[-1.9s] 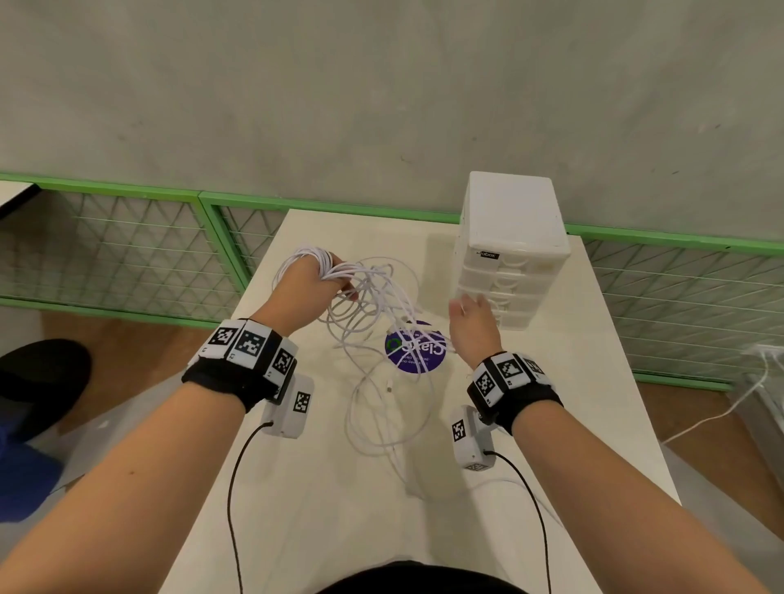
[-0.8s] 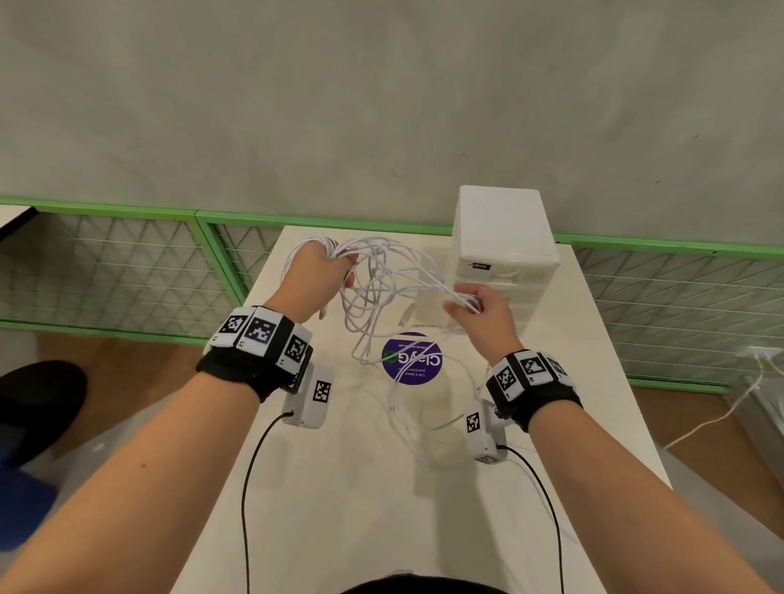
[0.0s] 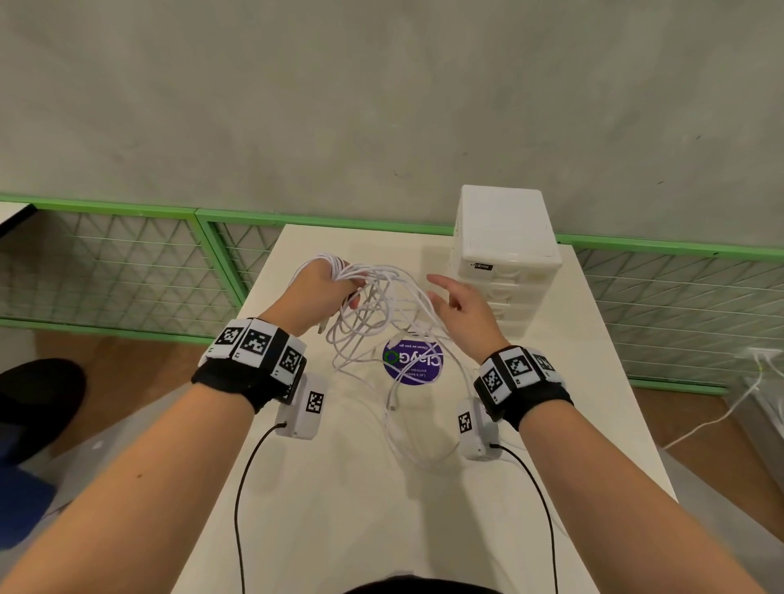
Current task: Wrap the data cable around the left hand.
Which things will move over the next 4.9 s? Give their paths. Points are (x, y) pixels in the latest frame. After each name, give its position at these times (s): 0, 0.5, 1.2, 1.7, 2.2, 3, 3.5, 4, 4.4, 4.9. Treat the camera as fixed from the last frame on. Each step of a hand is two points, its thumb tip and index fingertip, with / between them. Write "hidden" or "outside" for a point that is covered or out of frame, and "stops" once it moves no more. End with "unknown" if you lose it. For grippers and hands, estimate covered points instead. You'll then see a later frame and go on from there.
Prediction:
white data cable: (374, 309) (378, 330) (384, 337) (390, 339) (381, 338) (371, 315) (364, 295) (376, 309) (380, 300) (383, 312)
left hand: (361, 275)/(350, 304) (369, 314)/(371, 306) (395, 314)/(376, 327) (401, 316)/(396, 323) (375, 302)/(364, 326) (362, 273)/(353, 311) (332, 259)/(316, 277) (358, 267)/(354, 290) (353, 264)/(353, 286) (362, 292)/(362, 308)
right hand: (428, 290)/(425, 275) (447, 289)/(443, 293) (409, 301)/(393, 301) (430, 307)/(412, 296) (420, 293)/(424, 312) (386, 352)/(390, 351) (464, 369)/(462, 381) (387, 389)/(386, 366) (404, 340)/(395, 353) (407, 335)/(399, 346)

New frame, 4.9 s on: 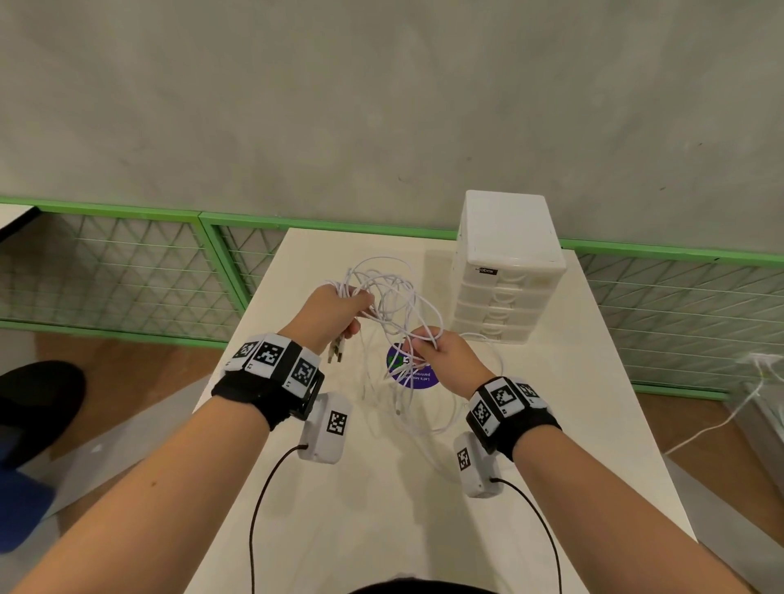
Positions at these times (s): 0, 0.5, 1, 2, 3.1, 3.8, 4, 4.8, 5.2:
white data cable: (390, 316) (395, 331) (392, 351) (406, 349) (393, 332) (391, 316) (394, 321) (392, 335) (392, 360)
left hand: (368, 296)/(369, 311) (384, 303)/(380, 330) (393, 301)/(378, 341) (396, 345)/(378, 337) (370, 319)/(352, 318) (366, 306)/(348, 310) (371, 316)/(352, 317) (369, 323)/(351, 329) (360, 354)/(345, 351)
right hand: (413, 339)/(405, 350) (448, 289)/(434, 290) (396, 329)/(392, 328) (421, 284)/(418, 290) (448, 302)/(444, 302) (458, 288)/(489, 239) (463, 290)/(479, 253) (428, 321)/(418, 340) (442, 294)/(431, 311)

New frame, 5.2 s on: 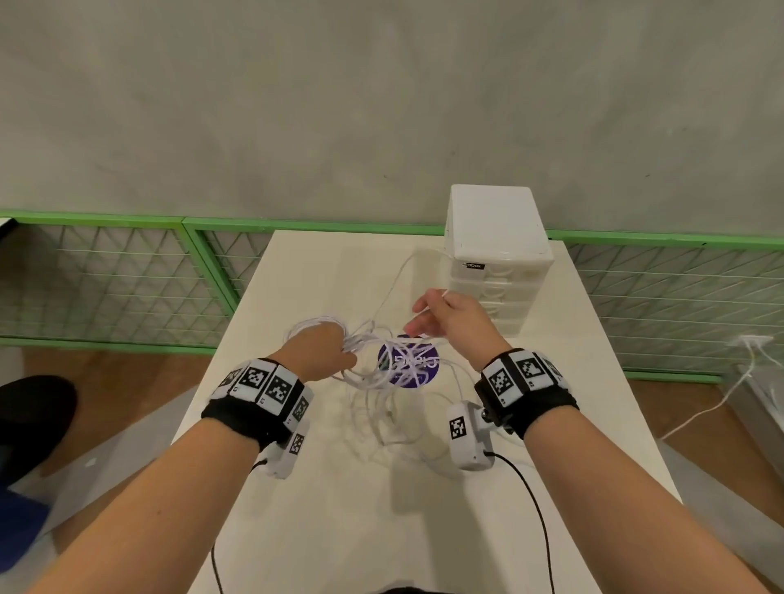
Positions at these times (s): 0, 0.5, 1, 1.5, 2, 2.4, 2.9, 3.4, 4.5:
white data cable: (380, 361) (387, 361) (387, 342) (396, 334) (404, 338) (400, 362) (378, 355) (378, 354) (380, 335)
left hand: (348, 357)/(332, 355) (358, 364)/(340, 360) (371, 333)/(353, 346) (385, 318)/(363, 339) (393, 323)/(370, 350) (388, 349)/(359, 370) (362, 317)/(334, 349) (399, 292)/(387, 344) (380, 269)/(378, 300)
right hand: (428, 292)/(417, 310) (457, 261)/(442, 279) (397, 333)/(410, 319) (394, 346)/(395, 355) (404, 342)/(405, 343) (458, 310)/(450, 314) (443, 335)/(443, 332) (356, 371)/(378, 334) (384, 311)/(391, 274)

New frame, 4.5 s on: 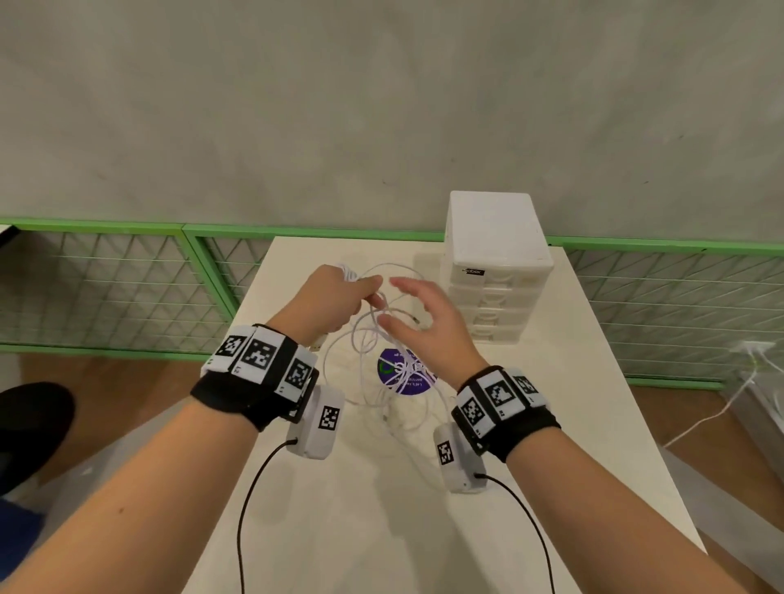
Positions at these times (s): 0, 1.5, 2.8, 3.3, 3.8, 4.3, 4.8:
white data cable: (380, 340) (415, 357) (405, 351) (401, 353) (401, 347) (393, 323) (395, 325)
left hand: (380, 274)/(378, 306) (392, 396)/(358, 381) (412, 322)/(376, 356) (394, 314)/(374, 341) (418, 339)/(376, 349) (379, 300)/(339, 324) (383, 302)/(339, 319)
right hand: (384, 316)/(391, 279) (418, 322)/(418, 325) (399, 343)/(400, 338) (417, 332)/(413, 332) (412, 316)/(406, 323) (455, 310)/(449, 309) (448, 318)/(460, 297)

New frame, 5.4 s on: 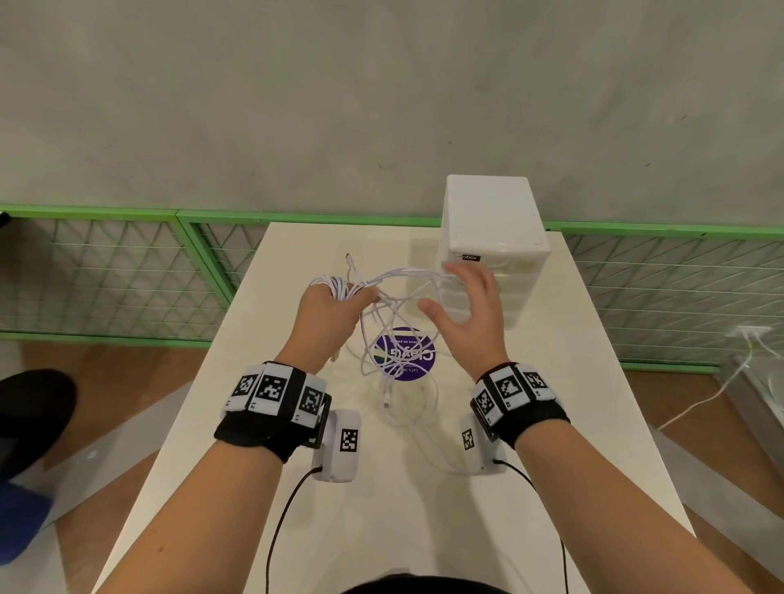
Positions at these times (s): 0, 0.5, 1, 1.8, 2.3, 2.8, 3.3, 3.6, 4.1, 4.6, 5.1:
white data cable: (387, 316) (382, 316) (374, 310) (384, 305) (387, 304) (382, 306) (385, 319) (374, 314) (367, 316) (381, 322) (388, 336)
left hand: (375, 287)/(356, 317) (373, 278)/(363, 313) (355, 273)/(344, 314) (393, 305)/(376, 313) (399, 301)/(403, 304) (391, 294)/(383, 298) (381, 302)/(377, 310) (378, 305)/(379, 296) (362, 304)/(372, 297) (384, 303)/(379, 308) (402, 336)/(397, 339)
right hand: (419, 298)/(441, 267) (408, 314)/(401, 315) (397, 323)/(390, 312) (407, 311)/(402, 303) (406, 310)/(397, 297) (389, 309)/(380, 300) (411, 281)/(409, 305) (368, 307)/(379, 282) (370, 340)/(372, 326) (394, 297)/(387, 311) (409, 269)/(409, 264)

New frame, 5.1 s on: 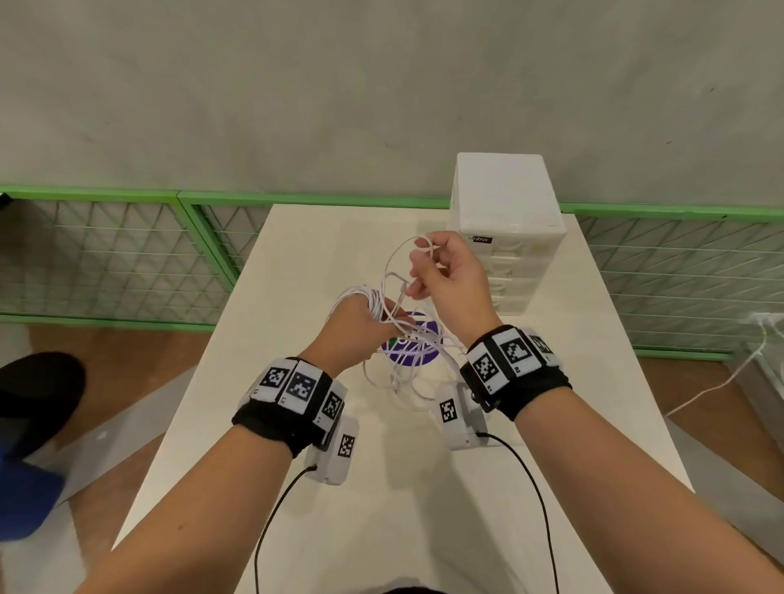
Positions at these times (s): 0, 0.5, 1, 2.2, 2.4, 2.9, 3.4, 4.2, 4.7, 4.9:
white data cable: (396, 321) (399, 319) (400, 327) (388, 316) (376, 314) (383, 331) (395, 340) (407, 323) (403, 318) (398, 309)
left hand: (410, 320)/(405, 324) (404, 310)/(387, 318) (385, 311)/(368, 318) (378, 262)/(374, 274) (384, 249)/(386, 258) (374, 261)/(369, 277) (389, 289)/(351, 312) (397, 273)/(370, 308) (382, 243)/(378, 281) (403, 273)/(371, 285)
right hand: (418, 251)/(419, 245) (403, 279)/(400, 280) (436, 313)/(446, 293) (445, 259)/(433, 252) (390, 300)/(377, 290) (409, 323)/(395, 319) (400, 323)/(404, 328) (412, 321)/(446, 290) (417, 315)/(414, 328) (428, 299)/(414, 301)

